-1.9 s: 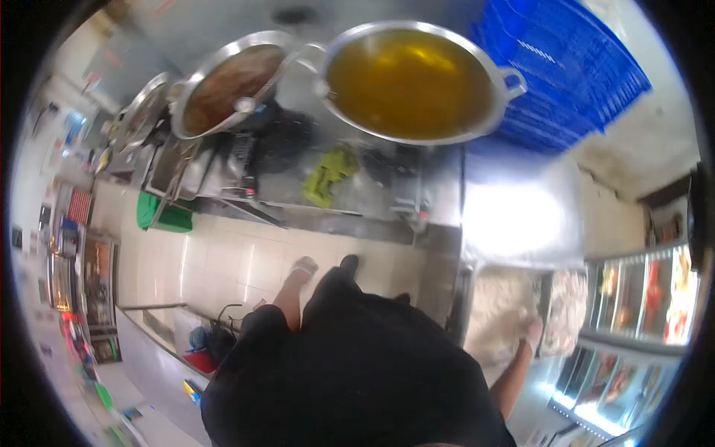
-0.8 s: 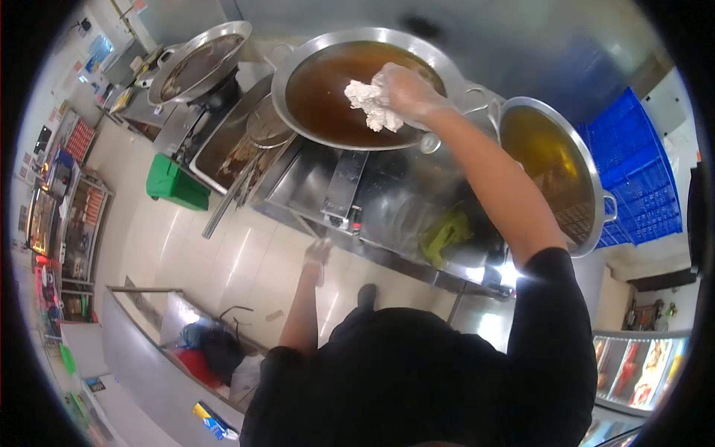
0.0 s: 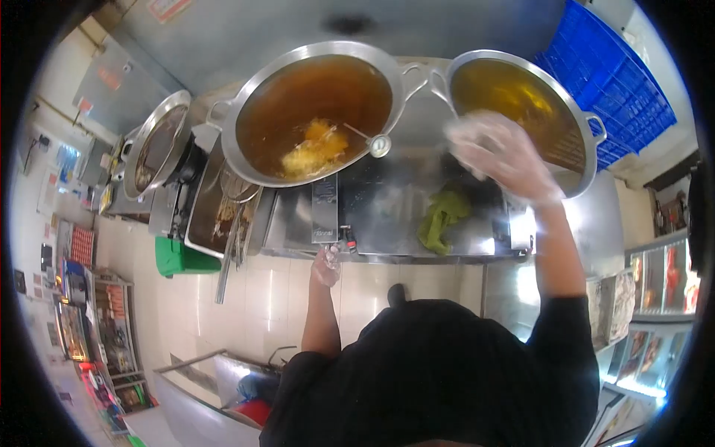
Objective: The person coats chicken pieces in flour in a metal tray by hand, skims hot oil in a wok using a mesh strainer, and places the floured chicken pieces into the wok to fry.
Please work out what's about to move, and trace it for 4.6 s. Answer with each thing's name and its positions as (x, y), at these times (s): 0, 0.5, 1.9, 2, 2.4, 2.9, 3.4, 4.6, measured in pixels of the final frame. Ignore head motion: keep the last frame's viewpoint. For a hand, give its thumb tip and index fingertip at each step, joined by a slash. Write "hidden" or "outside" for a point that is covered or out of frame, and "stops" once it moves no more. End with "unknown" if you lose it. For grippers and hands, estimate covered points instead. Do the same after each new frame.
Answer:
metal tray of floured chicken: (620, 306) (620, 306) (614, 312) (617, 304) (563, 277) (453, 266) (433, 217) (428, 212)
left hand: (323, 248)/(331, 246) (341, 262)/(341, 249) (571, 276)/(568, 275) (584, 279)/(580, 277) (523, 267)/(519, 265) (405, 270)/(403, 267) (384, 215)/(378, 212) (311, 313)/(311, 314)
right hand: (465, 151)/(459, 135) (593, 319)/(590, 317) (606, 344)/(607, 339) (612, 345)/(615, 340) (576, 314)/(571, 308) (490, 280)/(480, 278) (458, 242)/(457, 241) (420, 205)/(434, 189)

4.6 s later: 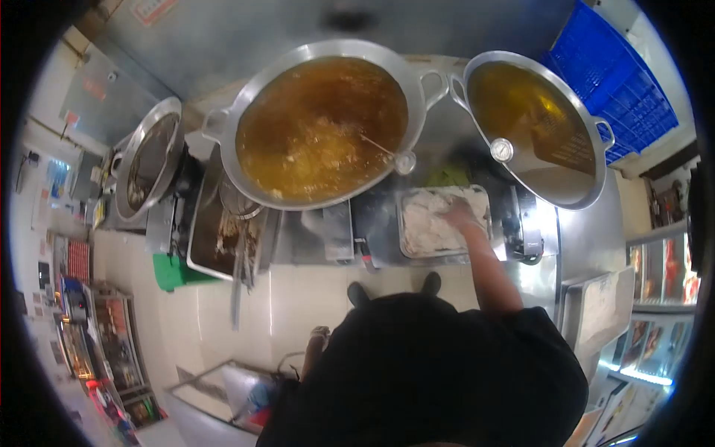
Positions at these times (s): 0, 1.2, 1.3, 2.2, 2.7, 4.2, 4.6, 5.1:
floured chicken piece: (449, 209) (381, 115) (380, 114) (380, 109) (380, 109) hidden hidden hidden
floured chicken piece: hidden hidden hidden hidden (467, 211) (345, 157) (335, 172) (335, 172)
left hand: (326, 326)/(326, 328) (296, 322)/(294, 323) (297, 324)/(296, 326) (312, 321)/(309, 323) (333, 327)/(330, 330) (325, 343)/(321, 346) (329, 336)/(324, 337) (331, 334)/(329, 338)
right hand: (436, 216)/(449, 197) (373, 116)/(374, 105) (377, 113)/(378, 105) (470, 216)/(476, 209) (466, 212)/(478, 201) (342, 164)/(338, 154) (433, 217)/(442, 209) (419, 214)/(428, 204)

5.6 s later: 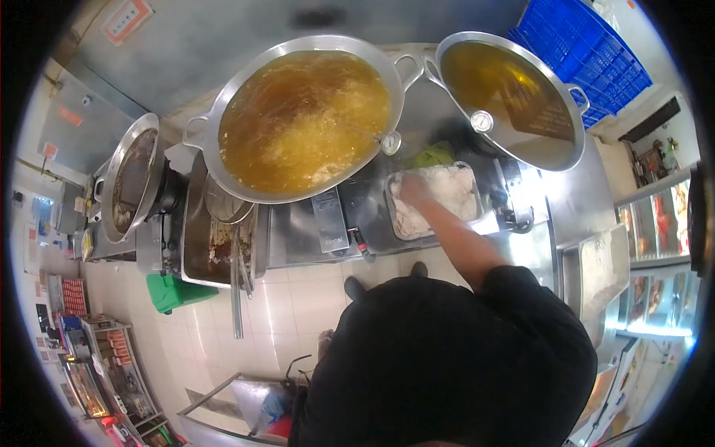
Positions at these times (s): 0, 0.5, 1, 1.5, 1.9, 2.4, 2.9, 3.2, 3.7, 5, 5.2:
handful of floured chicken: hidden hidden hidden (457, 191) (452, 198) (452, 190) (279, 105) (225, 136) (220, 107) hidden hidden
left hand: (334, 334)/(334, 336) (317, 329)/(317, 330) (303, 318)/(302, 317) (310, 325)/(307, 326) (307, 319)/(305, 321) (307, 321)/(305, 323) (308, 325)/(305, 325) (308, 329)/(306, 332) (306, 332)/(305, 334) (439, 232)/(437, 216) (441, 223)/(436, 213)
right hand: (397, 189)/(402, 185) (418, 187)/(430, 174) (455, 187)/(473, 170) (440, 200)/(444, 188) (448, 193)/(451, 187) (447, 195)/(468, 181) (280, 112)/(284, 93) (228, 135)/(231, 130) (226, 114)/(227, 114) (438, 193)/(438, 182) (457, 179)/(459, 172)

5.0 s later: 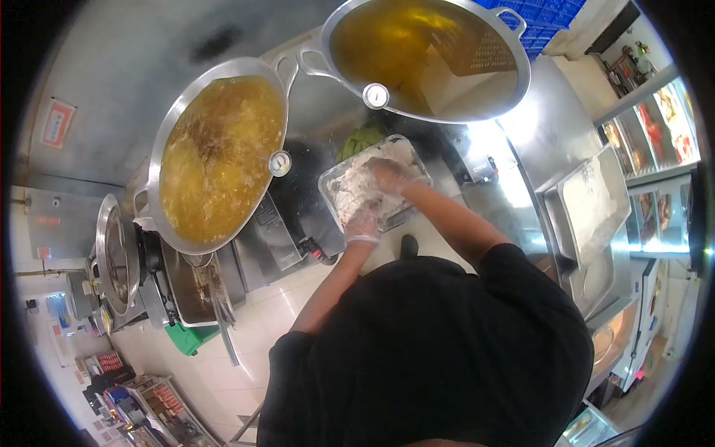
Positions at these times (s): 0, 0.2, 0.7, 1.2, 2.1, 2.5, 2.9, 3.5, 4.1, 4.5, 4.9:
floured chicken piece: hidden (369, 193) (345, 185) (260, 240) (164, 218) (179, 206) (179, 206) hidden hidden hidden hidden
floured chicken piece: hidden (389, 157) (388, 179) (311, 154) (179, 190) (193, 167) (193, 167) hidden hidden hidden hidden
floured chicken piece: hidden hidden hidden hidden hidden hidden hidden (386, 174) (366, 180) (283, 174) (207, 119)
floured chicken piece: hidden hidden hidden hidden hidden hidden hidden (351, 195) (335, 189) (302, 238) (251, 298)
left hand: (382, 221)/(375, 205) (380, 211)/(374, 201) (362, 182)/(355, 187) (254, 247)/(253, 239) (166, 212)/(164, 202) (297, 264)/(293, 259) (363, 207)/(363, 190) (355, 208)/(356, 200) (354, 181)/(337, 176) (300, 245)/(288, 235) (252, 305)/(245, 301)
right hand: (369, 180)/(367, 168) (381, 161)/(385, 151) (378, 185)/(384, 174) (317, 170)/(297, 163) (169, 204)/(173, 196) (393, 191)/(389, 180) (386, 191)/(385, 182) (382, 175)/(379, 159) (362, 181)/(366, 160) (302, 159)/(294, 134) (212, 108)/(211, 96)

